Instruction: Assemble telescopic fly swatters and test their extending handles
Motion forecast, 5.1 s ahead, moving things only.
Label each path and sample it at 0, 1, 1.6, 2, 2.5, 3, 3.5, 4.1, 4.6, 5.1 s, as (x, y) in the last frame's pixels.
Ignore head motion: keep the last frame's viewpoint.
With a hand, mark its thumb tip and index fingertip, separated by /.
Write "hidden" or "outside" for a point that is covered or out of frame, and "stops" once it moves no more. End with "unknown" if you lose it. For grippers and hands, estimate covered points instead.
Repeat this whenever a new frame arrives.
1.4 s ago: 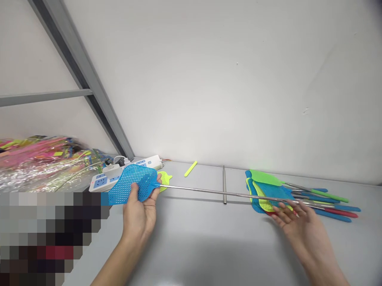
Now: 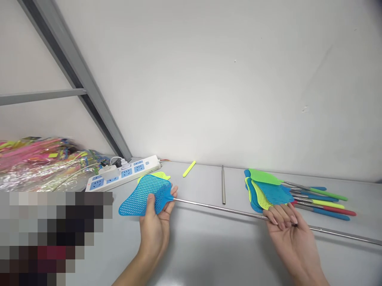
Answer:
blue telescopic fly swatter: (236, 211) (237, 216) (238, 218) (238, 219) (239, 221) (241, 223) (242, 224) (242, 226) (243, 227) (248, 222)
left hand: (155, 193)/(158, 183) (162, 202)/(162, 192) (162, 206)/(166, 196) (164, 207)/(168, 197) (165, 210)/(169, 199) (169, 212)/(174, 202) (172, 214)/(177, 204) (173, 215)/(177, 205) (174, 217)/(179, 206) (184, 213)/(194, 207)
right hand: (288, 206)/(298, 222) (281, 207)/(292, 223) (279, 207)/(289, 223) (277, 208)/(287, 224) (276, 208)/(284, 225) (273, 209)/(281, 225) (271, 210)/(279, 226) (270, 212)/(277, 228) (269, 211)/(276, 228) (273, 207)/(282, 221)

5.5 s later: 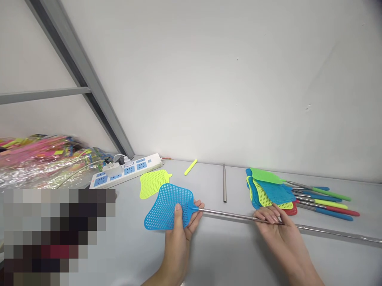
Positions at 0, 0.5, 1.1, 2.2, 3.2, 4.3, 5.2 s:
blue telescopic fly swatter: (248, 218) (247, 217) (248, 229) (248, 232) (250, 238) (252, 242) (252, 242)
left hand: (182, 204)/(189, 198) (179, 204)/(181, 194) (180, 220)/(195, 213) (181, 223)/(196, 217) (185, 228)/(202, 223) (187, 229)/(205, 224) (188, 231)/(206, 225)
right hand: (273, 207)/(282, 218) (276, 209)/(286, 220) (275, 215)/(289, 228) (273, 218)/(282, 235) (268, 222)/(275, 240) (266, 222)/(271, 243) (262, 224)/(267, 243)

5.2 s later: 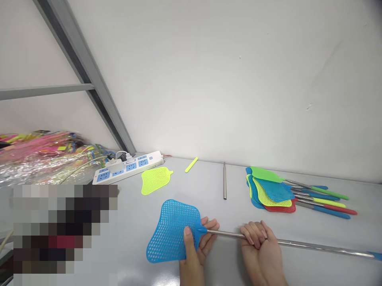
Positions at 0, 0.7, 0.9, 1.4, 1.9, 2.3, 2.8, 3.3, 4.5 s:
blue telescopic fly swatter: (251, 237) (252, 238) (252, 239) (252, 240) (252, 242) (253, 243) (255, 244) (258, 236) (257, 225)
left hand: (189, 225)/(206, 221) (192, 226)/(209, 222) (192, 226)/(209, 221) (192, 227)/(209, 223) (195, 228)/(212, 224) (198, 228)/(214, 224) (201, 227)/(215, 224) (203, 223)/(215, 219) (203, 217)/(215, 215)
right hand: (261, 220)/(266, 238) (258, 220)/(262, 239) (256, 220)/(261, 238) (256, 219)/(259, 239) (251, 220)/(254, 240) (244, 222)/(249, 241) (242, 223)/(246, 241) (241, 214)/(246, 230) (241, 206)/(244, 215)

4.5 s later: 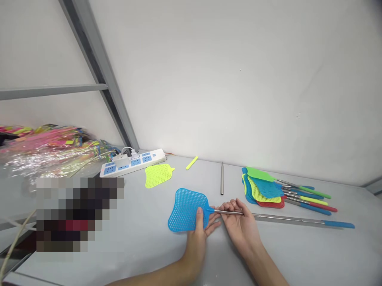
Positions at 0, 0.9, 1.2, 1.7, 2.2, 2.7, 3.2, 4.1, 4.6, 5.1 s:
blue telescopic fly swatter: (249, 214) (240, 207) (242, 208) (239, 209) (239, 209) (240, 210) (235, 215) (238, 216) stops
left hand: (203, 207)/(213, 207) (191, 197)/(202, 198) (191, 196)/(202, 199) (190, 197)/(201, 199) (191, 197)/(203, 200) (190, 198)/(202, 199) (192, 204)/(204, 202) (192, 206)/(204, 204) (191, 207)/(205, 206) (192, 207)/(206, 206)
right hand: (237, 199)/(239, 207) (246, 197)/(246, 196) (251, 197)/(252, 197) (252, 200)/(255, 200) (260, 202)/(265, 204) (269, 208)/(276, 213) (268, 208)/(275, 220) (269, 209)/(274, 222) (268, 209)/(273, 223) (265, 209)/(269, 224)

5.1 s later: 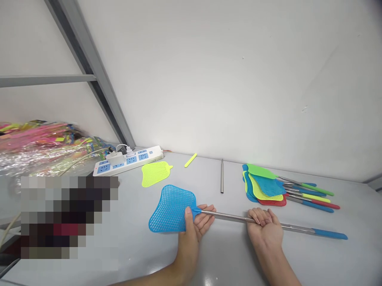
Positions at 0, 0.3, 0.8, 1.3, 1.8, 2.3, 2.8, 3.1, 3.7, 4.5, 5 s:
blue telescopic fly swatter: (238, 218) (238, 218) (238, 219) (237, 219) (241, 214) (257, 209) (266, 213) (279, 217) (269, 216) (264, 216) (263, 216)
left hand: (190, 207)/(205, 206) (190, 207)/(205, 206) (191, 208)/(206, 206) (191, 208)/(207, 207) (196, 204)/(208, 203) (193, 199)/(197, 191) (197, 199)/(208, 198) (215, 213)/(222, 208) (212, 213)/(211, 209) stops
right hand: (267, 208)/(271, 223) (266, 209)/(271, 224) (264, 209)/(269, 224) (261, 208)/(265, 225) (259, 204)/(267, 217) (275, 199)/(282, 208) (295, 210)/(300, 210) (310, 212)/(317, 217) (298, 202)/(303, 216) (294, 202)/(297, 217) (291, 202)/(293, 216)

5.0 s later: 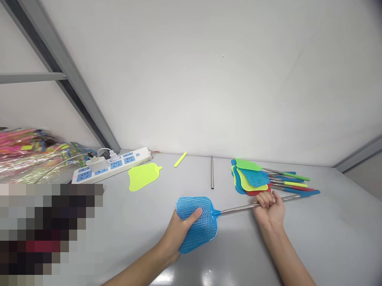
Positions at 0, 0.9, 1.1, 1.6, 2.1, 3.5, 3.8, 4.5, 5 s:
right hand: (273, 191)/(276, 203) (269, 191)/(272, 204) (267, 191)/(271, 204) (265, 192)/(268, 204) (262, 193)/(265, 205) (257, 194)/(260, 207) (255, 195)/(259, 208) (255, 195)/(258, 209) (253, 196)/(255, 209)

